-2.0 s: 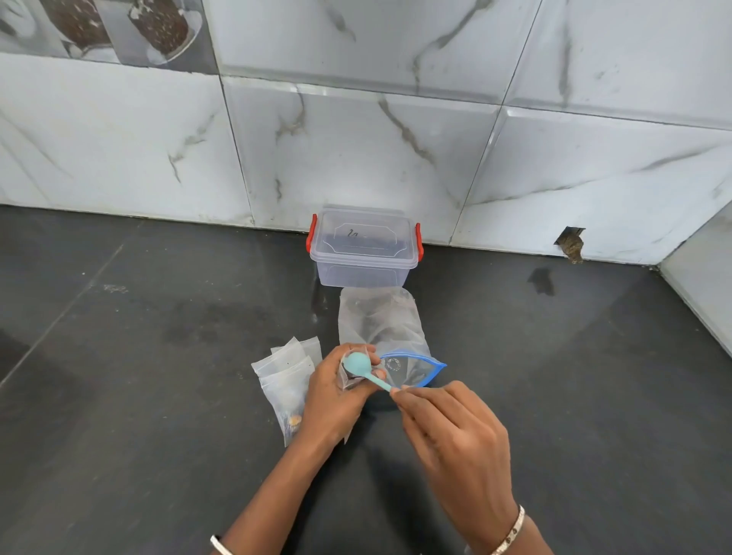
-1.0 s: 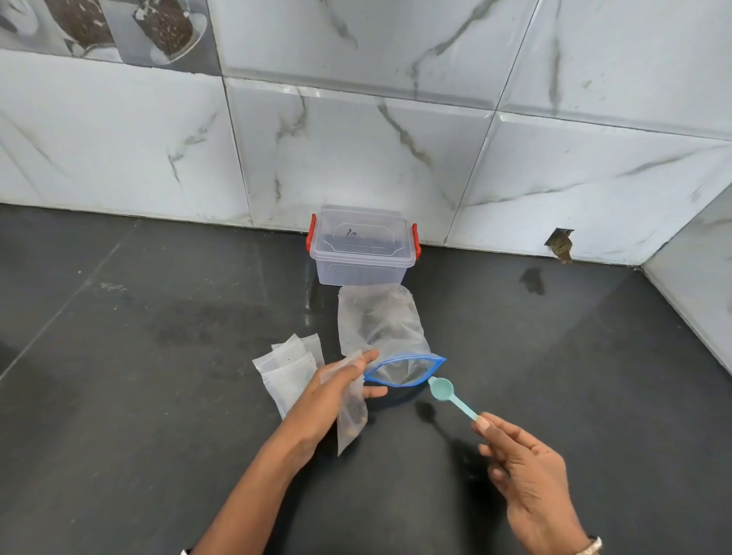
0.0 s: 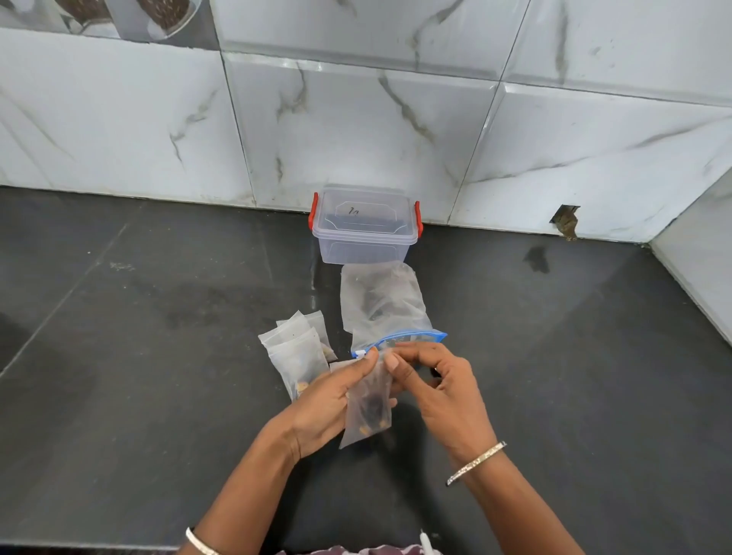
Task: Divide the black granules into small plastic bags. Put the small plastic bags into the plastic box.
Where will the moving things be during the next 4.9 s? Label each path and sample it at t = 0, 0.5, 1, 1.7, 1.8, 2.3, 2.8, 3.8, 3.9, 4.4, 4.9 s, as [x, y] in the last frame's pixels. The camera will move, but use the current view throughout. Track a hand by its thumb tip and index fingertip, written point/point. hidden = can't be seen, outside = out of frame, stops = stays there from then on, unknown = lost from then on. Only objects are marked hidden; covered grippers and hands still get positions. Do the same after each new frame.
large plastic bag with blue zipper: [384, 306] [384, 306] [384, 306] [384, 306] [384, 306] [394, 312] [398, 325] [400, 328] [400, 329] [401, 338] [401, 338]
small plastic bag of granules: [366, 400] [371, 371] [305, 361] [312, 352] stops
left hand: [378, 353]/[404, 356] [370, 342]/[393, 350] [303, 346]/[302, 356] [277, 321]/[281, 321] [298, 308]/[305, 309] [410, 271]/[428, 268] [408, 276]/[415, 273] [331, 288]/[334, 285] [339, 291]/[342, 288] [334, 293]/[339, 296] [327, 288]/[337, 293]
right hand: [391, 358]/[387, 355] [396, 342]/[393, 343] [336, 335]/[344, 341] [448, 330]/[440, 314] [466, 337]/[460, 324] [434, 336]/[438, 326] [455, 348]/[453, 340] [357, 401]/[381, 375] [363, 408]/[381, 385] [388, 417]/[384, 414] [423, 276]/[420, 279]

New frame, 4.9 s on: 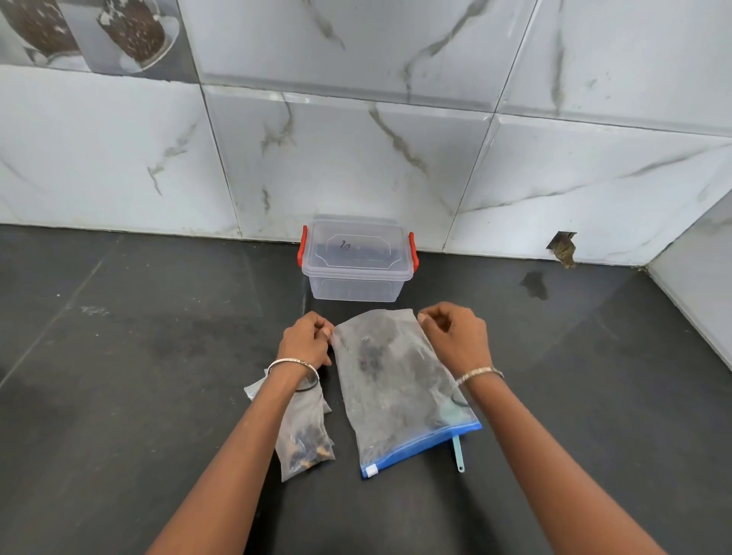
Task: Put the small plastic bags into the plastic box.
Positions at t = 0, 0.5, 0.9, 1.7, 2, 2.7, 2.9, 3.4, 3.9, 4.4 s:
large plastic bag with blue zipper: [399, 386] [402, 389] [406, 386] [400, 392] [399, 391] [424, 370] [429, 361] [427, 356] [415, 361] [413, 357]
left hand: [318, 330]/[329, 335] [323, 335]/[330, 342] [330, 331]/[336, 336] [341, 415]/[348, 411] [351, 472]/[364, 443] [356, 397]/[357, 389] [354, 345]/[355, 334] [367, 312]/[365, 314] [371, 319]/[364, 326] [357, 308]/[354, 314]
right hand: [420, 317]/[418, 321] [415, 310]/[408, 315] [427, 307]/[417, 306] [468, 393]/[469, 387] [460, 420]/[477, 417] [491, 363]/[492, 356] [508, 317]/[504, 317] [368, 319]/[361, 297] [367, 323]/[365, 308] [410, 308]/[407, 301]

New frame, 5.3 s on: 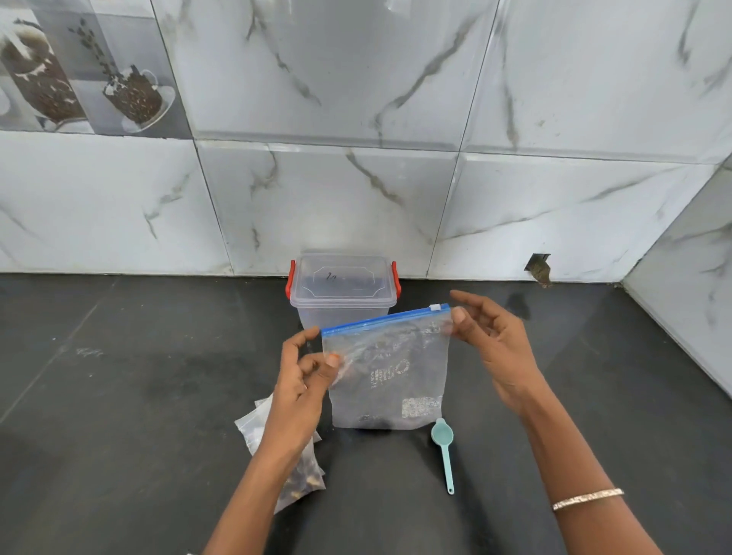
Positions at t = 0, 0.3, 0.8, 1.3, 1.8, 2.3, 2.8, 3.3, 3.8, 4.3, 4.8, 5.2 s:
light blue plastic spoon: [445, 450] [445, 450] [445, 450] [445, 450] [445, 450] [445, 450] [445, 450] [445, 450] [438, 435] [449, 304] [446, 306] [444, 309]
large plastic bag with blue zipper: [388, 371] [387, 372] [389, 390] [393, 390] [442, 318] [441, 272] [431, 272] stops
left hand: [336, 352]/[323, 329] [334, 361]/[310, 331] [340, 375]/[347, 361] [354, 372]/[355, 356] [404, 284]/[403, 295] [410, 242]/[405, 247] [395, 237]/[393, 233] [391, 323]/[398, 320] [342, 350]/[349, 344] [300, 308]/[300, 311] [292, 280]/[285, 288] [300, 282]/[303, 299]
right hand: [456, 312]/[452, 296] [433, 362]/[445, 334] [448, 361]/[447, 351] [434, 372]/[435, 352] [486, 294]/[491, 292] [478, 251]/[478, 258] [483, 259]/[489, 257] [486, 422]/[487, 420] [426, 432]/[439, 427] [458, 312]/[456, 301] [449, 332]/[441, 316] [418, 290]/[416, 299]

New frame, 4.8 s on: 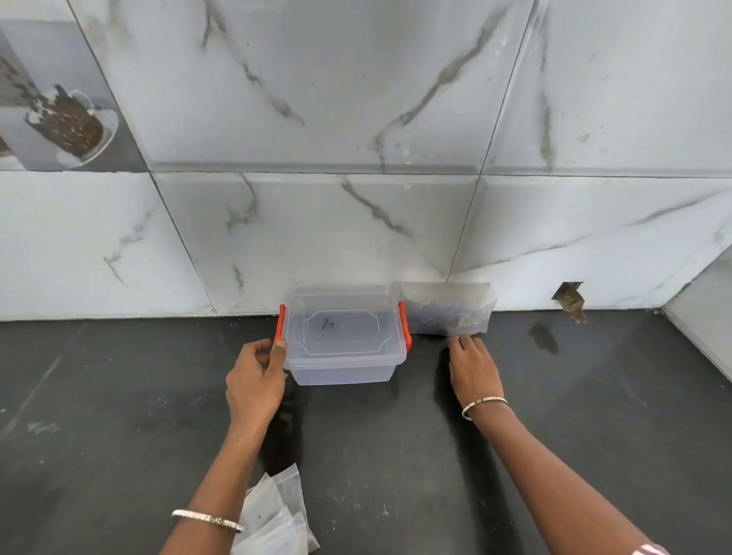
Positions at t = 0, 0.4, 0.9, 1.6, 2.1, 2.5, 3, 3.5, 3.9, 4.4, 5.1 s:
clear plastic box with red handles: [343, 346] [347, 349] [395, 428] [425, 529] [425, 521] [424, 510] [429, 524] [432, 528] [431, 530] [422, 534] [414, 527]
clear plastic box lid: [343, 326] [347, 329] [396, 417] [426, 521] [426, 511] [424, 499] [430, 541] [431, 529] [432, 530] outside [646, 504]
left hand: [280, 336]/[273, 342] [290, 336]/[294, 357] [325, 430]/[331, 452] [333, 525]/outside [310, 513]/outside [324, 537]/outside [322, 536]/[341, 549] [320, 551]/outside [318, 538]/[335, 549] [324, 536]/[339, 553] [313, 532]/[328, 548]
right hand: [468, 380]/[457, 361] [431, 340]/[429, 350] [480, 418]/[475, 415] [525, 519]/[513, 526] [542, 506]/outside [516, 530]/[507, 536] outside/[335, 474] outside/[328, 482] outside/[328, 480] [368, 538]/[390, 462] [656, 510]/[661, 501]

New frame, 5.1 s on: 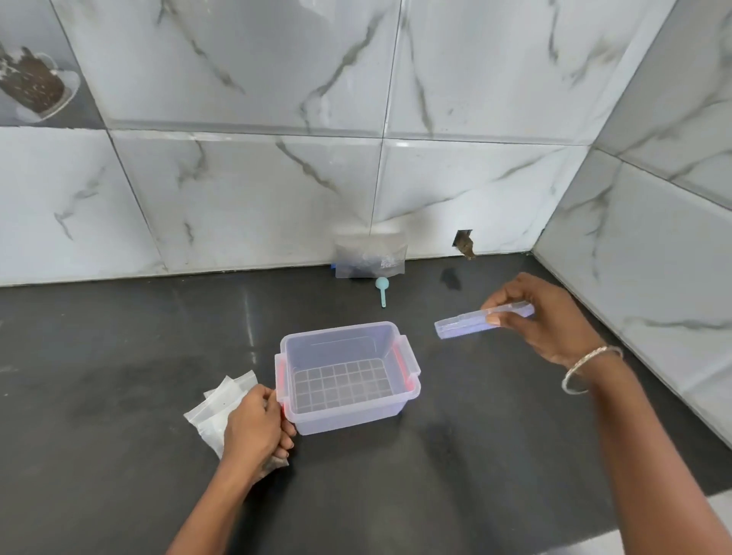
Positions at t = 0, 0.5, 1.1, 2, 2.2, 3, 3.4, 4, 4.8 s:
clear plastic box lid: [483, 320] [445, 356] stops
small plastic bag of granules: [229, 435] [229, 435] [229, 435] [240, 452] [223, 454] [290, 341] [329, 361] [328, 362] [318, 350]
small plastic bag of granules: hidden hidden hidden hidden [249, 430] [355, 307] [374, 348] [372, 361] [360, 352]
left hand: [271, 400]/[283, 410] [268, 397]/[281, 409] [186, 410]/[194, 410] [235, 429]/[227, 444] [223, 432]/[223, 435] [275, 329]/[278, 330] [323, 342]/[324, 344] [313, 344]/[313, 341] [193, 389]/[185, 392]
right hand: [486, 321]/[488, 313] [460, 414]/[451, 400] [391, 352]/[392, 356] [240, 391]/[234, 385] [248, 385]/[239, 395] [382, 280]/[380, 283] [393, 321]/[391, 326] [386, 337]/[386, 340] [320, 319]/[320, 319]

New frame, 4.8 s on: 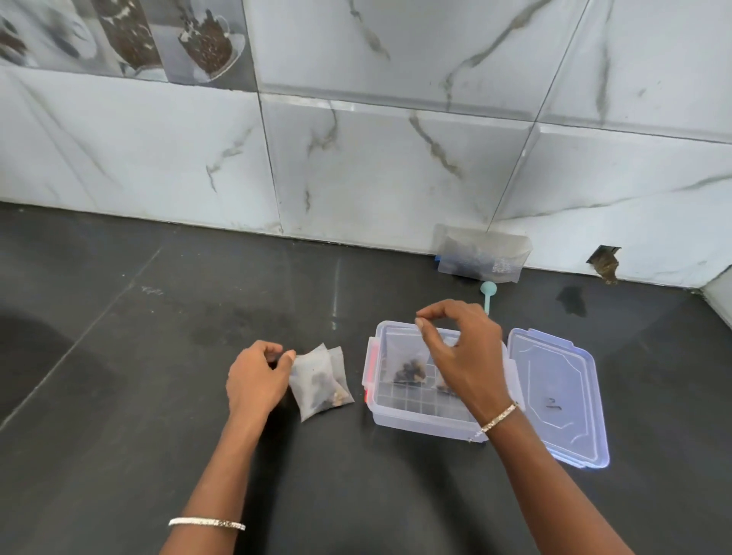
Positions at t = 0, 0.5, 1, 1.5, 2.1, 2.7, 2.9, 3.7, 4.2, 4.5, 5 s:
clear plastic box lid: [557, 396] [557, 396] [557, 396] [557, 396] [557, 396] [557, 396] [557, 396] [557, 396] [558, 397] [567, 388] [500, 331]
small plastic bag of granules: [312, 382] [303, 381] [265, 361] [268, 344] [426, 366] [421, 386] [414, 381] [405, 376] [405, 376] [405, 376] hidden
small plastic bag of granules: [337, 380] [337, 380] [325, 386] [335, 331] [476, 371] [465, 396] [462, 393] stops
left hand: [287, 350]/[279, 350] [293, 367]/[292, 364] [262, 354]/[263, 359] [261, 335]/[266, 335] [407, 344]/[414, 347] [399, 346]/[403, 350] [392, 342]/[387, 342] [556, 472]/[560, 444] [542, 485]/[523, 420] [556, 492]/[540, 426] [424, 366]/[444, 372]
right hand: [421, 318]/[421, 318] [350, 347]/[337, 343] [341, 358]/[337, 349] [347, 337]/[346, 312] [495, 366]/[497, 359] [475, 385]/[479, 381] [472, 379]/[477, 373] [596, 424]/[596, 421] [589, 444]/[597, 441] [599, 431]/[603, 430] [577, 386]/[574, 381]

